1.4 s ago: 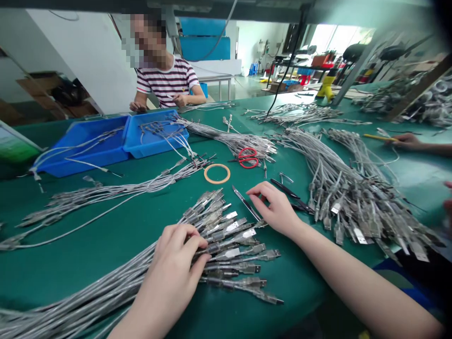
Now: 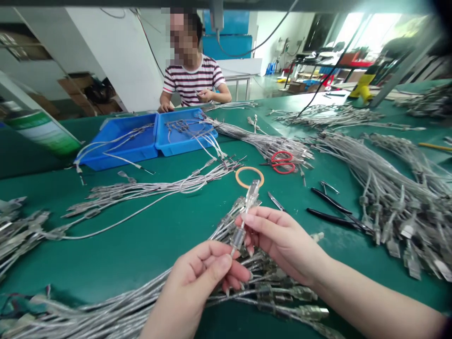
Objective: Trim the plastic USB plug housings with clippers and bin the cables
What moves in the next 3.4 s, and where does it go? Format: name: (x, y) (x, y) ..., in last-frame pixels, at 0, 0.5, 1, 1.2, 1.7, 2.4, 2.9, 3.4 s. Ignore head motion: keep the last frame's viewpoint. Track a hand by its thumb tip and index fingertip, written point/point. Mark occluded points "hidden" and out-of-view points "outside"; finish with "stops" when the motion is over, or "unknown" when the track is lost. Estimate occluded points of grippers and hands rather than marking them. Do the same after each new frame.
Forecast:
bunch of silver USB cables: (169, 275) (169, 275) (169, 275) (169, 275) (204, 256) (171, 245) (172, 244) (171, 240)
left hand: (234, 252)/(238, 263) (235, 247)/(232, 288) (233, 247)/(236, 262) (234, 248)/(238, 258) (216, 267)/(206, 231) (186, 222)/(176, 215) (188, 218)/(176, 207) (226, 241)/(228, 237)
right hand: (243, 215)/(239, 228) (242, 244)/(230, 234) (263, 216)/(261, 216) (260, 233)/(251, 233) (300, 236)/(291, 240) (308, 246)/(298, 244) (305, 247)/(294, 247) (303, 245)/(292, 247)

